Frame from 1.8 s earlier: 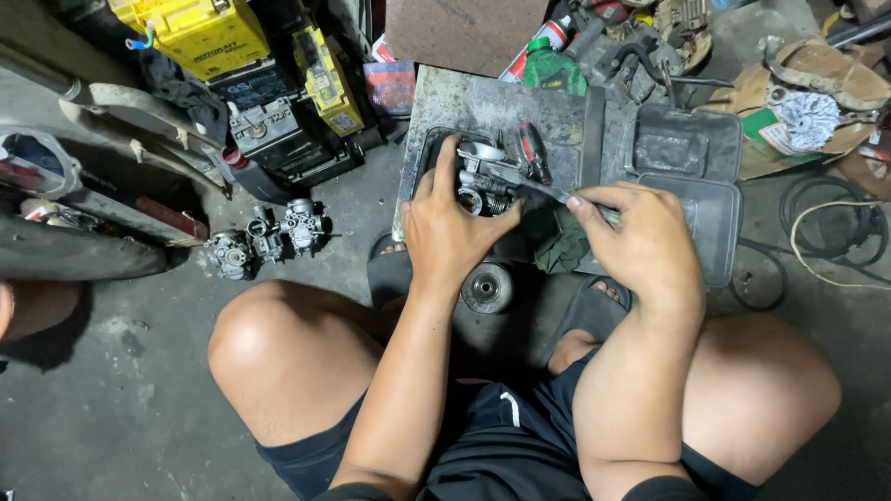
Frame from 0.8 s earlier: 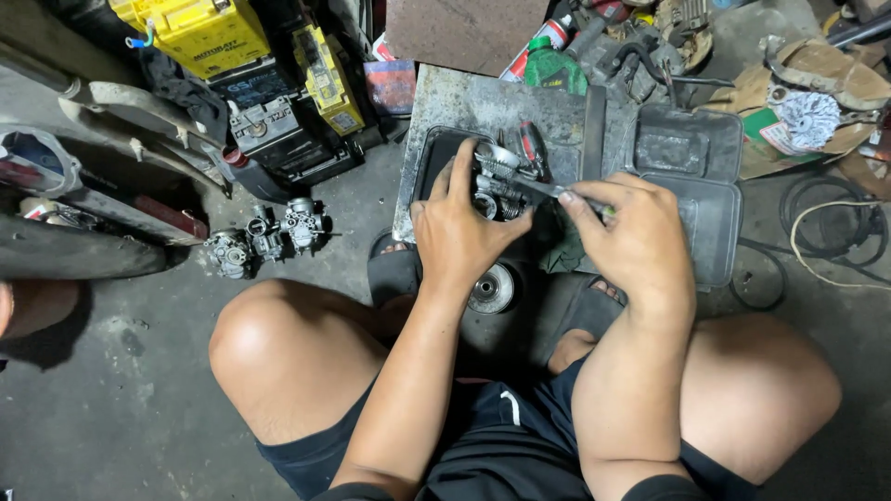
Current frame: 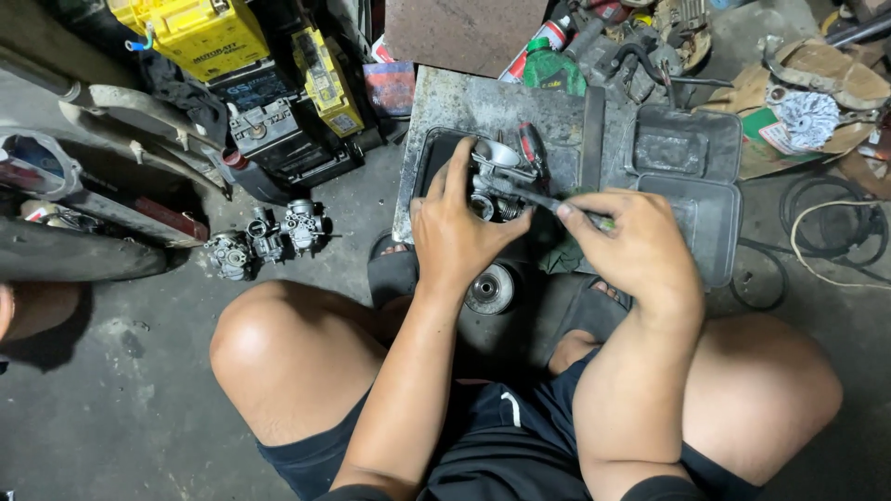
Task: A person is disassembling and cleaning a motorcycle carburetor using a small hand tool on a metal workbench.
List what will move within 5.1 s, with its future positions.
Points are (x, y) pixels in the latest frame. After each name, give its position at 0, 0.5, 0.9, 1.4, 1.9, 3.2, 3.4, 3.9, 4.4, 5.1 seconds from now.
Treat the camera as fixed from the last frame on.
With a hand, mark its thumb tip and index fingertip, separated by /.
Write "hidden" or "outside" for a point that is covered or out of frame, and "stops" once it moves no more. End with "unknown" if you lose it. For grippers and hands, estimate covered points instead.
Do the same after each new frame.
silver metal carburetor: (497, 184) (490, 182) (483, 175) (477, 171) (482, 180) (449, 167) (430, 160) (421, 159) (452, 173) (464, 184)
grimy green-handled toothbrush: (551, 203) (548, 203) (537, 201) (552, 205) (567, 201) (546, 177) (510, 190) (502, 193) (530, 174) (540, 185)
left hand: (528, 214)/(470, 135) (524, 212)/(465, 135) (518, 202)/(454, 126) (515, 200)/(448, 123) (527, 212)/(461, 137) (482, 189)/(412, 119) (455, 178)/(384, 114) (442, 170)/(371, 114) (477, 183)/(421, 126) (499, 203)/(453, 133)
right hand: (568, 212)/(559, 207) (569, 211)/(557, 206) (556, 207)/(544, 203) (565, 213)/(557, 212) (581, 205)/(576, 202) (554, 181)/(556, 177) (518, 201)/(515, 189) (515, 210)/(505, 190) (536, 167)/(536, 181) (550, 178)/(554, 182)

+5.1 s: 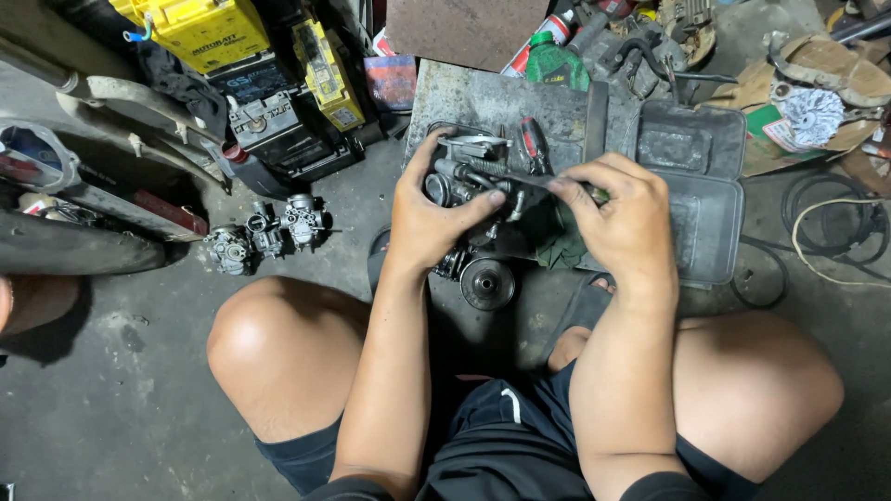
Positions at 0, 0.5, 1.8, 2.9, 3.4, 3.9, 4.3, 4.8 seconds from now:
silver metal carburetor: (468, 181) (472, 183) (478, 186) (484, 186) (489, 188) (483, 181) (489, 181) (494, 181)
grimy green-handled toothbrush: (544, 182) (555, 180) (546, 185) (570, 209) (553, 208) (554, 207) (557, 206) (562, 199)
left hand: (503, 200)/(457, 130) (493, 188)/(456, 133) (495, 196)/(467, 133) (508, 228)/(464, 128) (511, 233)/(472, 130) (513, 228)/(459, 127) (527, 224)/(469, 125) (534, 217)/(479, 128)
right hand: (555, 176)/(559, 180) (561, 173)/(569, 175) (557, 181)/(561, 185) (582, 200)/(579, 224) (568, 205)/(565, 214) (564, 205)/(565, 215) (568, 202)/(567, 213) (579, 197)/(578, 209)

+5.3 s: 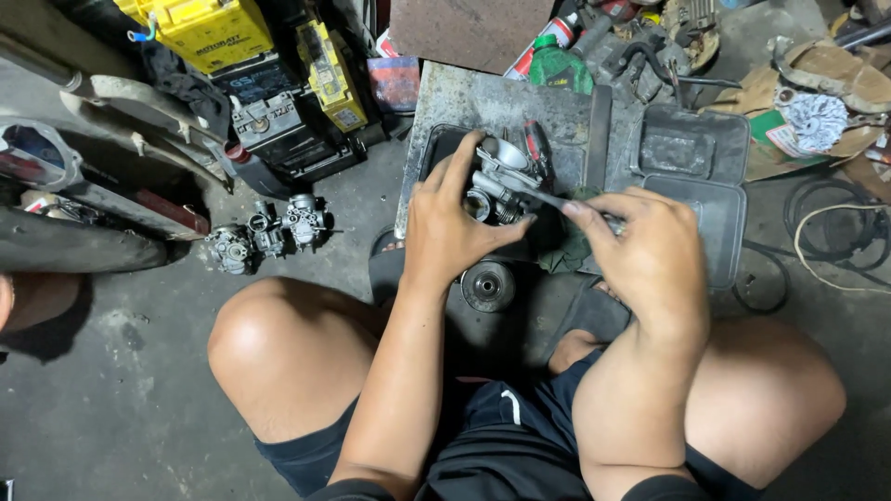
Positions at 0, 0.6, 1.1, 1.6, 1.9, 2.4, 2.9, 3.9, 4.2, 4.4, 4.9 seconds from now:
silver metal carburetor: (500, 182) (501, 185) (501, 183) (499, 184) (489, 178) (478, 178) (475, 185) (478, 194) (492, 204) (483, 201) (497, 209)
grimy green-handled toothbrush: (558, 202) (545, 204) (556, 191) (554, 205) (562, 203) (598, 191) (551, 217) (536, 219) (558, 235) (553, 240) (552, 245)
left hand: (535, 221)/(482, 129) (530, 220)/(481, 131) (535, 219)/(483, 132) (536, 219)/(478, 133) (530, 219)/(469, 135) (500, 196)/(457, 132) (472, 204)/(453, 123) (466, 239)/(460, 126) (474, 258)/(472, 133) (465, 269)/(465, 134) (480, 266)/(484, 145)
right hand: (574, 203)/(574, 214) (562, 204)/(565, 210) (575, 195)/(574, 201) (568, 205)/(567, 215) (581, 203)/(581, 216) (614, 195)/(618, 210) (570, 215)/(565, 222) (558, 219)/(550, 230) (572, 230)/(566, 253) (573, 232)/(570, 257) (569, 245)/(564, 256)

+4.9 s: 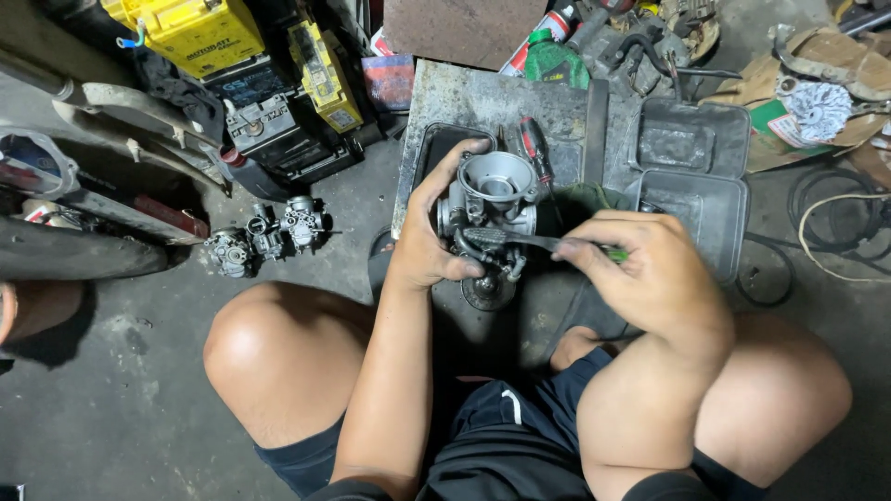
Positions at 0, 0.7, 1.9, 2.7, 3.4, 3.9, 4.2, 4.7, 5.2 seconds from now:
silver metal carburetor: (490, 209) (493, 208) (505, 204) (475, 184) (454, 174) (458, 173) stops
grimy green-handled toothbrush: (548, 244) (553, 243) (569, 190) (539, 205) (529, 206) (529, 227) (530, 217) (521, 223) (514, 224)
left hand: (474, 268)/(477, 143) (477, 262)/(485, 144) (506, 234)/(485, 155) (442, 152)/(439, 143) (425, 148)/(404, 138) (425, 151)/(406, 142) (424, 148)/(404, 144) (427, 146)/(411, 143) (429, 145)/(416, 143)
right hand: (565, 244)/(560, 255) (566, 243)/(563, 254) (536, 220)/(558, 210) (555, 211)/(548, 211) (551, 210)/(540, 210) (547, 227)/(540, 230) (548, 225)/(542, 225) (542, 225)/(535, 223) (534, 229)/(527, 227)

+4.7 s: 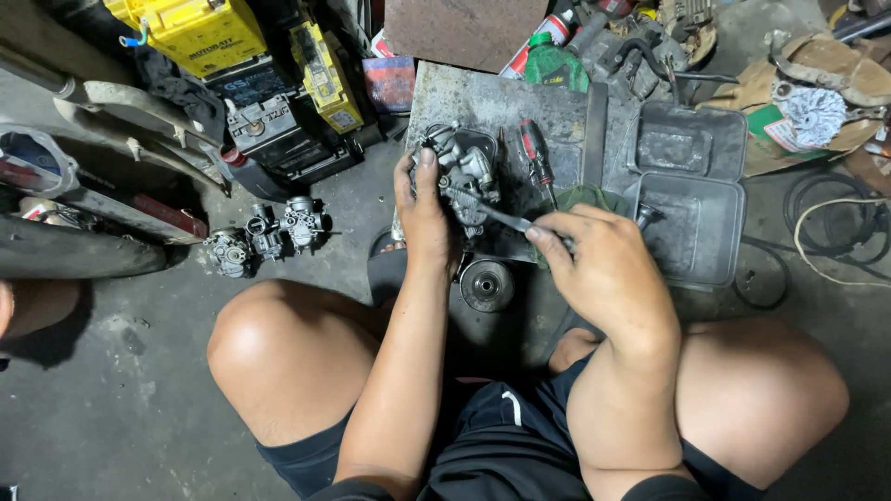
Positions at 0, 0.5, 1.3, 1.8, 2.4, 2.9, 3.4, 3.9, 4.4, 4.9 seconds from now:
silver metal carburetor: (462, 180) (464, 178) (466, 179) (465, 179) (477, 183) (473, 178) (478, 179) (499, 194) stops
grimy green-handled toothbrush: (521, 225) (514, 227) (535, 213) (560, 219) (580, 197) (568, 208) (590, 214) (598, 221) (603, 229) (585, 241)
left hand: (428, 149)/(412, 146) (430, 148)/(417, 147) (428, 148)/(416, 147) (427, 148)/(419, 147) (454, 158)/(430, 150) (442, 155)/(429, 153) (444, 156)/(474, 145) (479, 174)/(484, 150) (473, 167)/(474, 149) (471, 174)/(485, 149)
right hand: (541, 228)/(534, 226) (533, 232)/(526, 230) (553, 218)/(544, 218) (579, 227)/(569, 230) (593, 204)/(582, 206) (589, 211)/(574, 211) (604, 220)/(587, 223) (617, 224)/(600, 226) (624, 240)/(609, 241) (605, 241)/(589, 243)

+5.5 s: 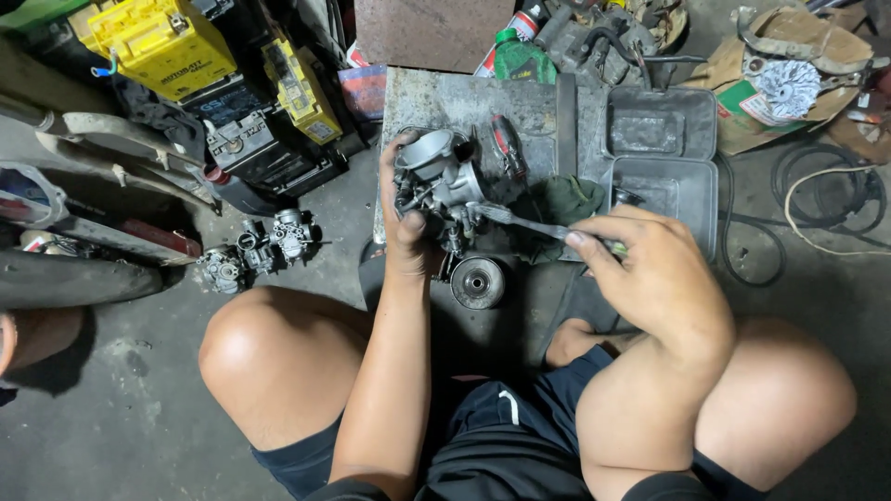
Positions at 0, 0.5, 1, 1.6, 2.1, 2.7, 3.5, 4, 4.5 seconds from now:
grimy green-handled toothbrush: (558, 232) (538, 238) (555, 231) (536, 236) (546, 230) (551, 232) (515, 235) (527, 249) (525, 227)
left hand: (412, 212)/(402, 133) (425, 229)/(396, 139) (438, 238)/(397, 142) (436, 231)/(399, 141) (431, 230)/(395, 143) (423, 222)/(393, 140) (409, 233)/(406, 142) (413, 237)/(407, 144) (421, 229)/(414, 141)
right hand: (580, 236)/(566, 235) (560, 237)/(544, 238) (576, 237)/(560, 240) (551, 240)/(546, 238) (557, 236)/(554, 237) (567, 237)/(565, 234) (530, 237)/(522, 232) (536, 252)/(531, 252) (540, 230)/(535, 227)

